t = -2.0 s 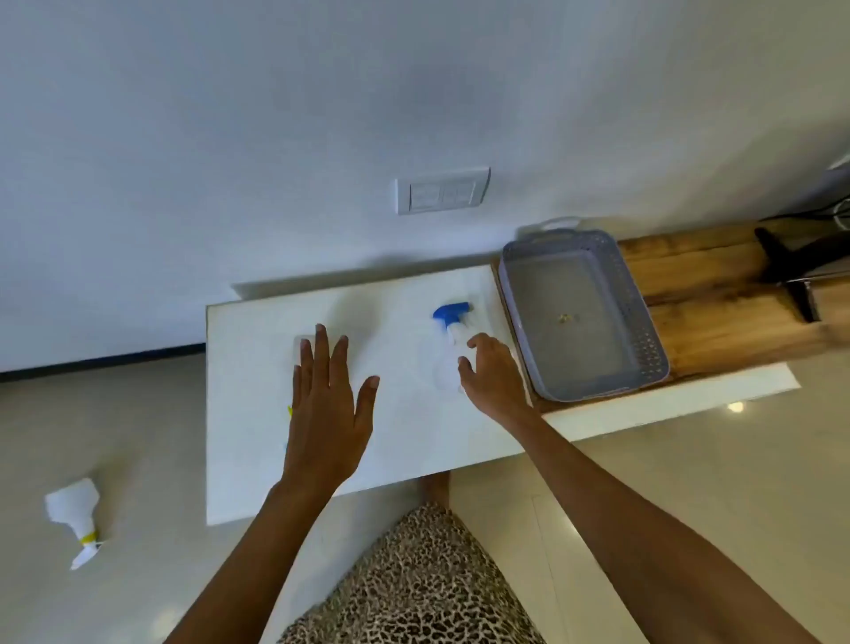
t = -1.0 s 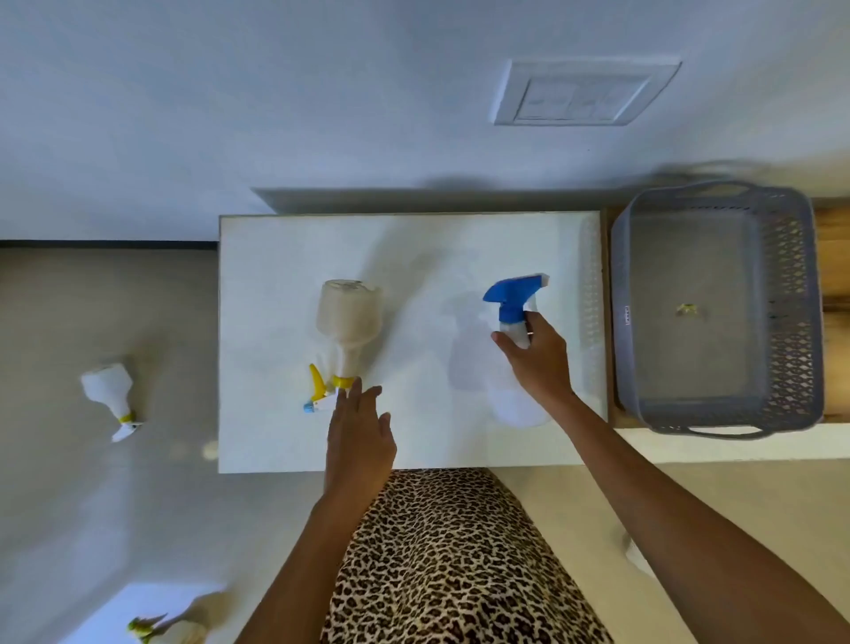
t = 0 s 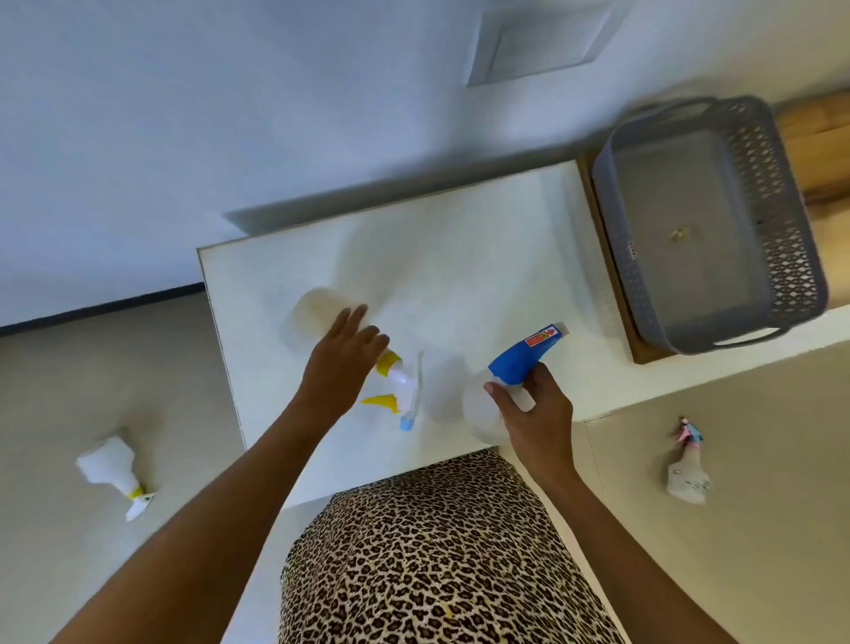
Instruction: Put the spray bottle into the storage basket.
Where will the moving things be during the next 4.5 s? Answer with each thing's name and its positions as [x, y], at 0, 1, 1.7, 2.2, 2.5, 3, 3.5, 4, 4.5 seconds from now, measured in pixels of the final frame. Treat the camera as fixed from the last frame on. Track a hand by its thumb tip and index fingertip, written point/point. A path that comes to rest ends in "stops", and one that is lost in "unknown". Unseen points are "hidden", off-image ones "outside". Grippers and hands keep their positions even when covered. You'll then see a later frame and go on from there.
spray bottle with dark blue head: [506, 389] [820, 263] [804, 272] stops
spray bottle with yellow trigger and light blue nozzle: [352, 343] [676, 283] [721, 272] [726, 285] [740, 270] [699, 285] [725, 288] stops
left hand: [360, 353]/[377, 346] [704, 270]/[696, 264] [787, 258]/[754, 243] [795, 265]/[776, 254] [814, 266]/[778, 241] [749, 286]/[719, 263] [774, 331]/[760, 310] outside outside
right hand: [487, 385]/[503, 365] [830, 259]/[849, 251] [809, 275]/[829, 266] outside outside [784, 274]/[767, 252] [838, 296]/[845, 251] outside outside

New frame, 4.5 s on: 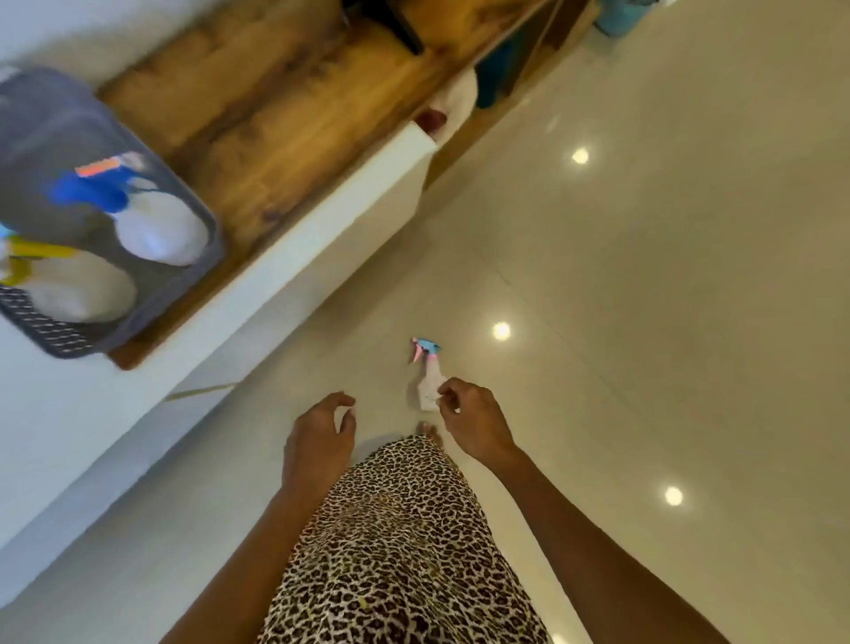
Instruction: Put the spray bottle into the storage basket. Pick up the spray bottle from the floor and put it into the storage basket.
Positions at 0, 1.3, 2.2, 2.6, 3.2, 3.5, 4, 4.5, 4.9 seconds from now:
spray bottle with light blue and pink head: [430, 380] [410, 346] [103, 343] [38, 286] outside outside [44, 149] [32, 145] [40, 170]
left hand: [356, 406]/[358, 396] [382, 358]/[384, 346] [64, 333]/[4, 274] outside outside outside outside outside outside
right hand: [441, 398]/[438, 391] [400, 342]/[413, 326] outside outside outside outside [21, 116]/[9, 103] [1, 108]/outside outside

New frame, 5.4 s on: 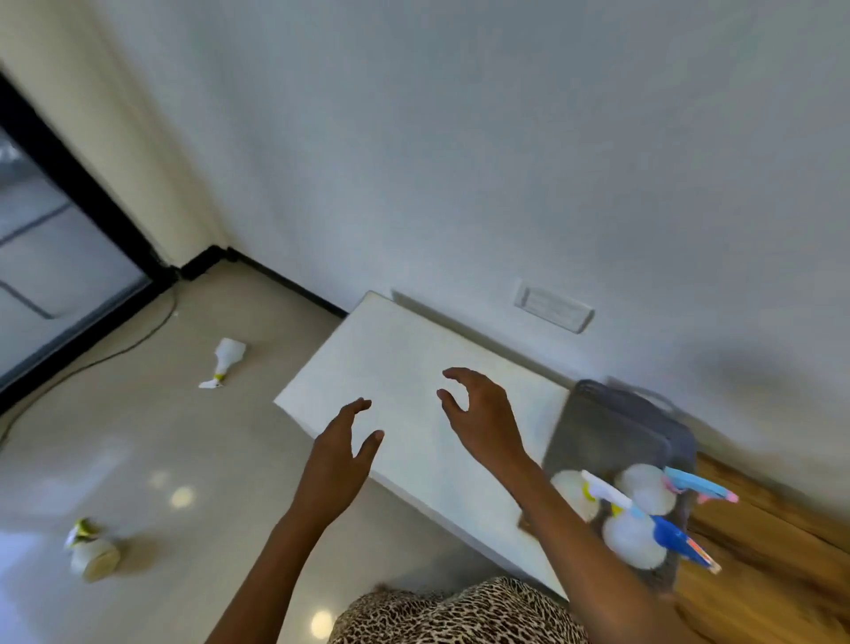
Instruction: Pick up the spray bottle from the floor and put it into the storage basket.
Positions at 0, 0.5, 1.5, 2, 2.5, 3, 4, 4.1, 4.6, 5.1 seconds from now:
white spray bottle with yellow collar: [227, 359] [227, 359] [227, 359] [227, 359] [230, 362] [167, 302] [58, 187] [87, 202] [267, 355] [533, 417]
left hand: [369, 425]/[359, 392] [165, 381]/[154, 363] [45, 282]/[48, 277] [145, 343]/[146, 341] [178, 376]/[178, 375] [139, 304]/[139, 299] [38, 138]/[50, 128] [65, 151]/[76, 140] [282, 306]/[294, 297] [554, 402]/[572, 382]
right hand: [431, 387]/[433, 367] [218, 332]/[221, 318] [104, 267]/[115, 265] [198, 340]/[195, 341] [219, 371]/[219, 373] [155, 300]/[158, 294] [30, 145]/[55, 98] [50, 151]/[75, 102] [291, 318]/[317, 286] [573, 404]/[574, 385]

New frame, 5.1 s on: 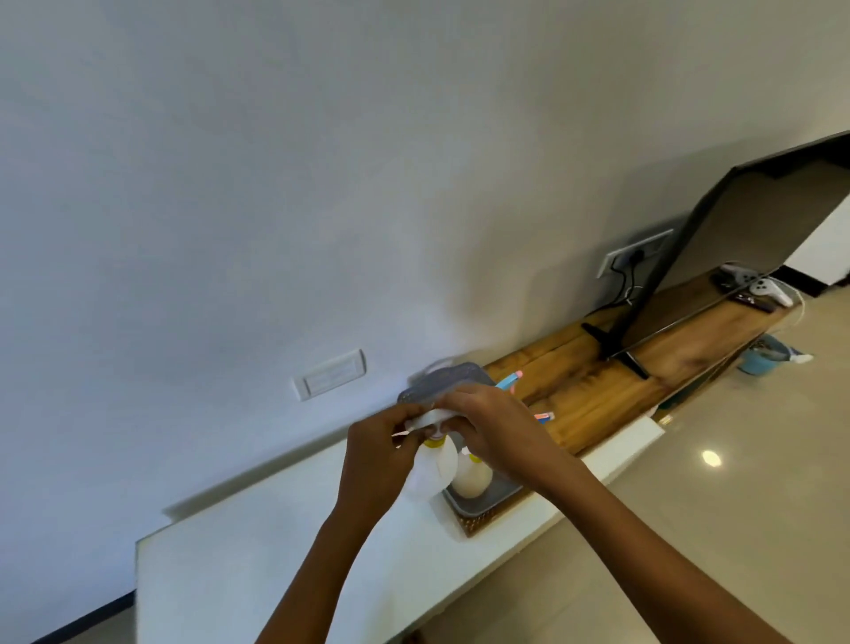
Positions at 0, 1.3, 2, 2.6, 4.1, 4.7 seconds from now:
white spray bottle with yellow collar: [432, 455] [455, 403] [454, 412] [462, 403] hidden hidden
left hand: [433, 431]/[427, 408] [439, 379]/[441, 368] [433, 376]/[435, 366] [449, 377]/[452, 367] unknown
right hand: [443, 420]/[431, 408] [461, 389]/[445, 391] [463, 400]/[448, 405] [460, 388]/[443, 389] unknown

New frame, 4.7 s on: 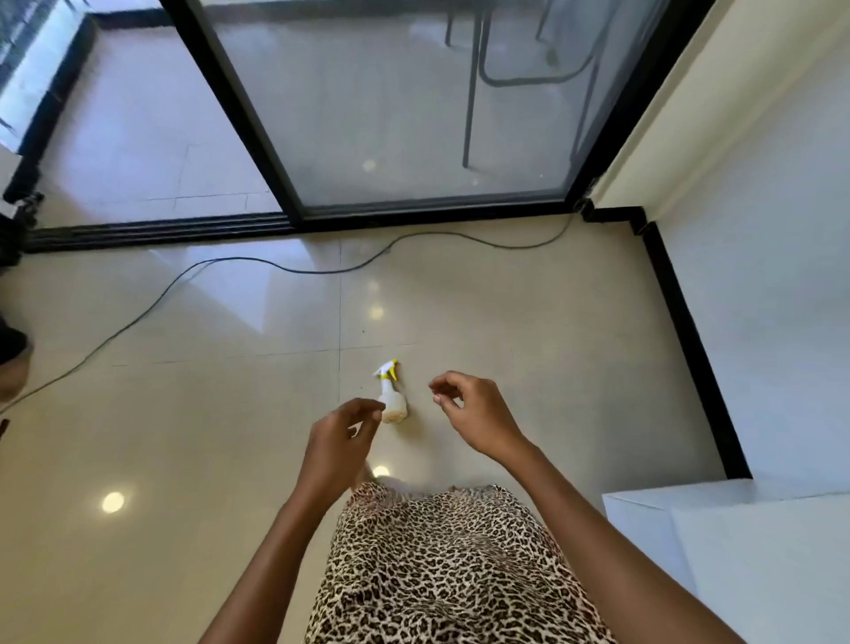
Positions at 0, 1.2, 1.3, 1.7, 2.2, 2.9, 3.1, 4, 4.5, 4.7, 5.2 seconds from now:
spray bottle with yellow trigger and yellow nozzle: [392, 396] [392, 396] [390, 395] [391, 390] [387, 336] [490, 280] [653, 379] hidden hidden hidden outside
left hand: [375, 407]/[386, 403] [390, 392]/[378, 395] [393, 395]/[382, 396] [396, 394]/[385, 387] [394, 344]/[382, 326] [496, 332]/[502, 265] [642, 455]/[679, 366] outside outside outside unknown
right hand: [433, 393]/[426, 385] [389, 383]/[396, 390] [384, 385]/[394, 388] [383, 381]/[389, 386] [379, 321]/[387, 331] [479, 252]/[503, 244] [655, 359]/[695, 326] unknown

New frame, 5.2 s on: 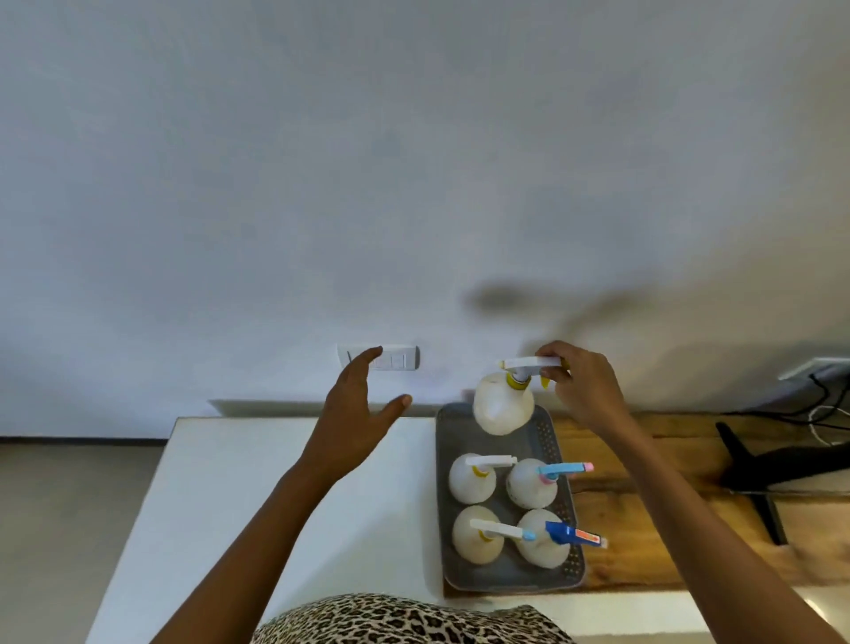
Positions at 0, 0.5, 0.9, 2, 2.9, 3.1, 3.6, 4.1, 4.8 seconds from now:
spray bottle with yellow trigger and yellow nozzle: [507, 396] [534, 415] [528, 428] [536, 430] hidden hidden hidden hidden hidden
left hand: [409, 394]/[381, 343] [421, 415]/[398, 370] [414, 439]/[393, 397] [322, 484]/[295, 442] unknown
right hand: [550, 368]/[541, 360] [563, 407]/[557, 400] [557, 422]/[552, 417] [468, 404]/[461, 391] outside unknown

